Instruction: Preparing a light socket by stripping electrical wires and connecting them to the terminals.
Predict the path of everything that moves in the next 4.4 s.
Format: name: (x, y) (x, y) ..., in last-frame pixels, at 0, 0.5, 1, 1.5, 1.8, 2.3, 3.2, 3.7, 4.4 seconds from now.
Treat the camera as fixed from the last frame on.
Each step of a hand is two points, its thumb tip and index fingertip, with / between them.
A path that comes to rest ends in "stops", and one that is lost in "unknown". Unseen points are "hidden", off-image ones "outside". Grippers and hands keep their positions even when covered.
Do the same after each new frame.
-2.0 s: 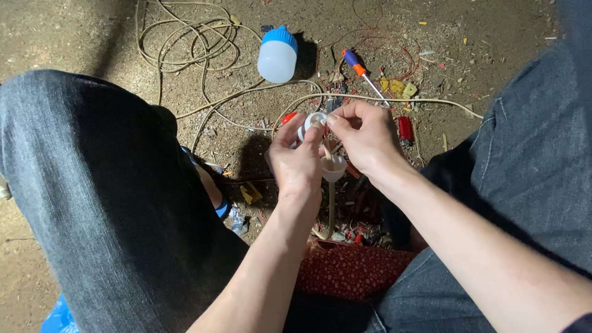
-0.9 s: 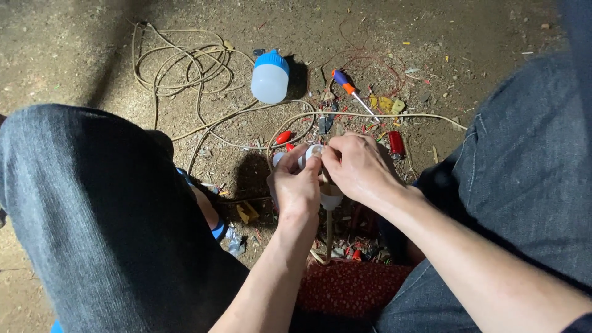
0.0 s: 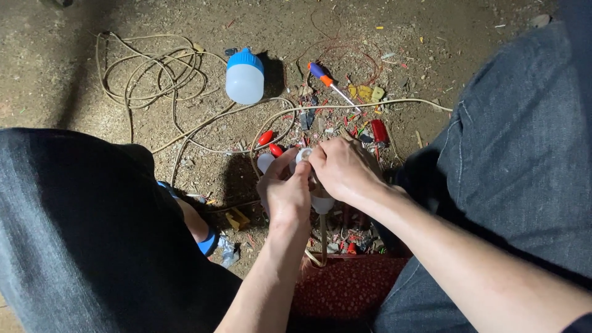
white light socket body: (303, 157) (302, 159) (304, 157) (297, 155) (294, 147) (296, 146) (298, 146) (299, 149) (293, 144)
white socket cap: (322, 203) (321, 204) (321, 203) (316, 197) (314, 187) (316, 188) (316, 188) (317, 191) (314, 186)
beige electrical cable: (324, 231) (323, 232) (323, 231) (320, 228) (319, 220) stops
left hand: (303, 159)/(291, 150) (305, 157)/(291, 152) (305, 156)/(292, 151) (304, 156)/(290, 151) (292, 148)/(280, 145) (300, 145)/(285, 142) (301, 145)/(285, 137) (305, 145)/(289, 138) (293, 141)/(279, 137)
right hand: (318, 151)/(324, 174) (317, 151)/(321, 175) (320, 153)/(324, 171) (326, 147)/(320, 154) (315, 148)/(310, 140) (318, 148)/(311, 141) (319, 147)/(317, 148) (320, 147)/(319, 154) (327, 144)/(326, 141)

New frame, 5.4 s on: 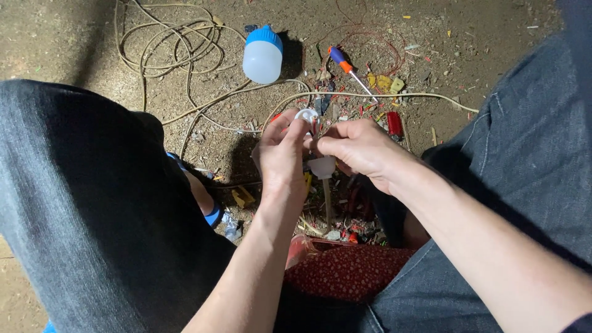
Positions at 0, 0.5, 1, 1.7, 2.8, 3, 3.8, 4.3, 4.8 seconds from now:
white light socket body: (306, 119) (312, 124) (314, 127) (306, 129) (303, 130) stops
left hand: (305, 118)/(292, 113) (316, 125)/(302, 117) (319, 127)/(305, 121) (308, 125)/(294, 126) (308, 132)/(294, 128) stops
right hand: (311, 150)/(320, 154) (308, 149)/(321, 156) (311, 149)/(322, 157) (320, 149)/(322, 150) (355, 141)/(351, 116) (353, 141)/(359, 114) (340, 137)/(339, 125) (338, 140)/(335, 126) (343, 144)/(339, 129)

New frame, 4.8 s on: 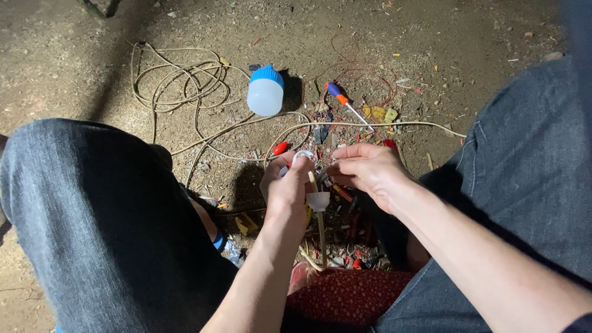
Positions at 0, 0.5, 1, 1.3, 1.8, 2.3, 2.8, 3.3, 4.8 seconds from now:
white light socket body: (302, 158) (301, 159) (302, 158) (302, 158) (302, 158) (302, 158) (304, 159) (305, 159) (310, 140)
white socket cap: (318, 201) (317, 202) (317, 201) (318, 200) (318, 200) (318, 201) (319, 202) (320, 202) (324, 184)
beige electrical cable: (322, 230) (321, 231) (321, 230) (321, 230) (322, 230) (322, 230) (323, 231) (323, 231) (325, 212)
left hand: (309, 159)/(294, 155) (312, 159)/(296, 156) (310, 159)/(295, 154) (311, 157)/(296, 153) (311, 159)/(296, 154) (309, 160)/(295, 156) (311, 160)/(296, 157) (311, 160)/(297, 157) (319, 143)/(301, 133)
right hand: (340, 168)/(337, 155) (339, 163)/(336, 158) (338, 156)/(337, 156) (335, 162)/(333, 157) (337, 163)/(335, 157) (336, 161)/(335, 155) (338, 165)/(334, 158) (337, 171)/(331, 161) (322, 133)/(322, 128)

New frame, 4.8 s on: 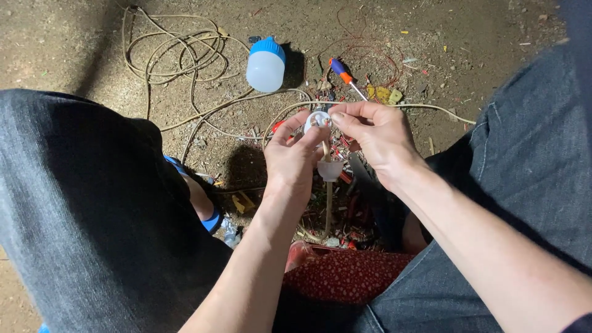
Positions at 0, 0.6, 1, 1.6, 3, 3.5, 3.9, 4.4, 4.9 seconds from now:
white light socket body: (317, 123) (318, 127) (315, 130) (315, 136) (318, 132) (319, 132) (318, 129) stops
white socket cap: (329, 170) (330, 192) (329, 194) (329, 199) (332, 195) stops
beige electrical cable: (329, 199) (331, 173) (330, 175) (330, 180) (332, 177) stops
left hand: (328, 126)/(307, 115) (330, 131)/(310, 117) (329, 134)/(308, 120) (330, 139)/(308, 125) (328, 134)/(308, 124) stops
right hand: (330, 116)/(330, 111) (331, 119)/(333, 115) (335, 126)/(335, 120) (336, 129)/(336, 130) (343, 120)/(343, 124) (338, 128)/(338, 122) (334, 128)/(334, 120) (334, 124)/(334, 116) (335, 124)/(337, 116)

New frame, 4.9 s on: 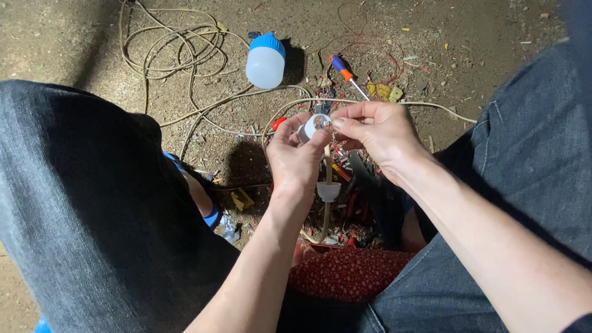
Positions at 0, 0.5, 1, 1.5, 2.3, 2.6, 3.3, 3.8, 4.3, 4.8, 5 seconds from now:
white light socket body: (315, 127) (314, 129) (317, 130) (315, 135) (316, 137) (317, 135) (316, 136) (316, 138) (313, 142) stops
white socket cap: (327, 191) (326, 212) (328, 213) (326, 218) (326, 221) (327, 218) (326, 221) (327, 224) (326, 227) (327, 231) (327, 233)
beige electrical cable: (328, 173) (328, 182) (330, 184) (329, 187) (329, 190) (330, 188) (329, 190) (330, 192) (328, 195) (329, 199) (329, 200)
left hand: (329, 131)/(307, 116) (326, 133)/(306, 118) (328, 134)/(307, 119) (329, 138)/(307, 126) (329, 139)/(308, 127) (331, 139)/(311, 126) (329, 140)/(311, 124) (327, 143)/(309, 128) (327, 145)/(308, 132) (326, 148)/(306, 137) (326, 148)/(308, 138)
right hand: (334, 123)/(337, 115) (335, 122)/(335, 118) (338, 117)/(339, 116) (334, 128)/(333, 124) (338, 128)/(339, 134) (336, 116)/(341, 128) (330, 121)/(343, 133) (333, 125)/(339, 137) (332, 128)/(336, 134) (333, 132)/(335, 141) (334, 132)/(337, 144)

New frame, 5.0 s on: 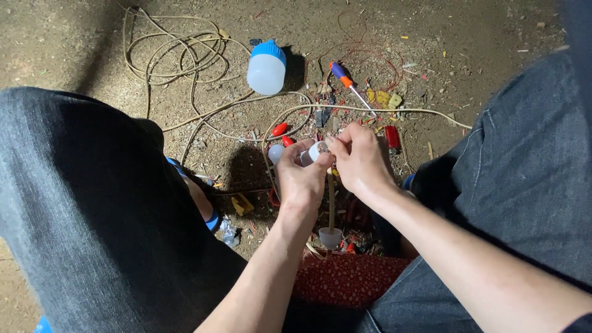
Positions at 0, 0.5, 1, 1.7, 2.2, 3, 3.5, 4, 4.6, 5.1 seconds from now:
left hand: (329, 153)/(310, 143) (333, 154)/(314, 142) (335, 156)/(316, 143) (338, 158)/(321, 145) (336, 157)/(321, 147) (334, 159)/(316, 150) (337, 155)/(318, 149) (338, 156)/(322, 148) (331, 155)/(316, 150) (331, 156)/(313, 151)
right hand: (336, 137)/(339, 149) (333, 137)/(335, 157) (333, 133)/(340, 162) (330, 135)/(349, 154) (326, 133)/(345, 149) (348, 153)/(346, 153) (349, 151)/(346, 153) (353, 150)/(356, 168) (341, 148)/(341, 150) (342, 155)/(339, 156)

